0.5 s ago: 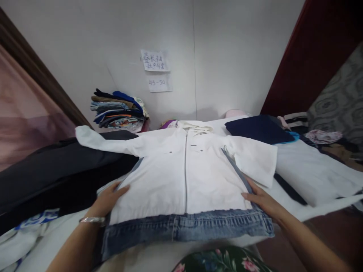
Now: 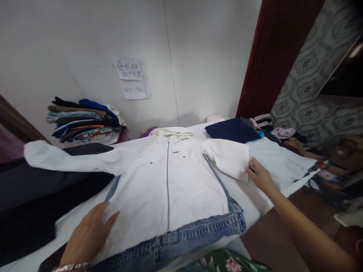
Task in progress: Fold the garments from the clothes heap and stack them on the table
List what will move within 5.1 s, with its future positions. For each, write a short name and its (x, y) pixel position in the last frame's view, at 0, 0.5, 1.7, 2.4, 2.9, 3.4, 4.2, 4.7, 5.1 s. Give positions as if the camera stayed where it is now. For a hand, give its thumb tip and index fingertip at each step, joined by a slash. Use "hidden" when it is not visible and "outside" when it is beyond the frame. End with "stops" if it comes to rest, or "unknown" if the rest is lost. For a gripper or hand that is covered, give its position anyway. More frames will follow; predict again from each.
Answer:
left hand: (116, 213)/(111, 205) (138, 222)/(137, 209) (187, 258)/(192, 220) (144, 261)/(159, 229) (133, 271)/(150, 244) outside/(134, 256) (113, 235)/(112, 222) unknown

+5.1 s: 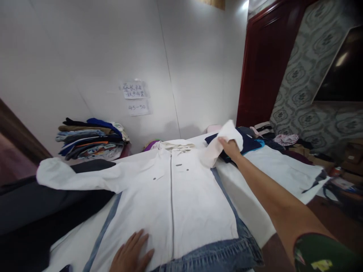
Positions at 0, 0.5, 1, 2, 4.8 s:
white hooded jacket with denim hem: (172, 196) (173, 202) (173, 203) (157, 212) (166, 209)
right hand: (218, 140)/(216, 140) (204, 222)/(195, 208) (231, 207)/(233, 192) (177, 205)/(174, 197) (187, 163)/(194, 158)

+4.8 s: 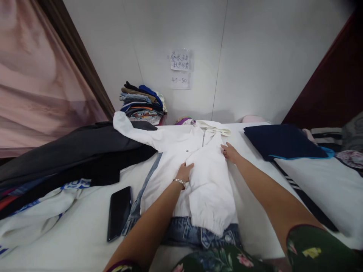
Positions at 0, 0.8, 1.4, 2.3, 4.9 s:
white hooded jacket with denim hem: (192, 178) (192, 180) (191, 182) (191, 184) (186, 184)
right hand: (220, 146)/(226, 143) (232, 201)/(231, 181) (229, 184)/(227, 173) (194, 201)/(193, 186) (207, 175)/(199, 172)

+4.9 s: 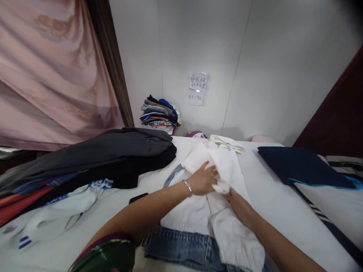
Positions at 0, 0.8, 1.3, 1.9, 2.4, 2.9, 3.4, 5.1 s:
white hooded jacket with denim hem: (207, 196) (210, 200) (214, 204) (226, 198) (223, 198) (221, 198) (221, 199) (189, 201)
left hand: (216, 188)/(216, 184) (173, 196)/(171, 182) (191, 197)/(188, 187) (230, 211)/(225, 212) (192, 183)/(203, 192) (195, 208)/(190, 197) (198, 211)/(195, 201) unknown
right hand: (229, 190)/(217, 185) (257, 170)/(256, 167) (259, 116)/(263, 114) (278, 126)/(280, 124) (225, 230)/(210, 233) (226, 188)/(221, 185) (229, 178)/(230, 173) (233, 160)/(234, 163)

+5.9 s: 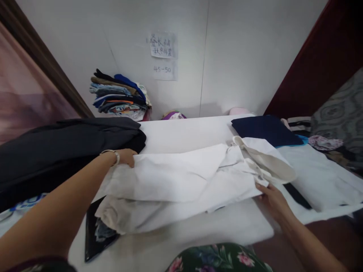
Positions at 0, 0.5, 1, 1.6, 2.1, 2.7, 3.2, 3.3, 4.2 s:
white hooded jacket with denim hem: (190, 181) (200, 178) (197, 179) (197, 181) (197, 180) (203, 182) (204, 180) (204, 180) (193, 181)
right hand: (254, 181)/(256, 178) (229, 164)/(227, 158) (216, 151)/(216, 150) (198, 175)/(194, 165) (196, 183)/(192, 170) (198, 183)/(194, 171) (200, 177)/(198, 169) (199, 177)/(198, 168) (230, 161)/(229, 154)

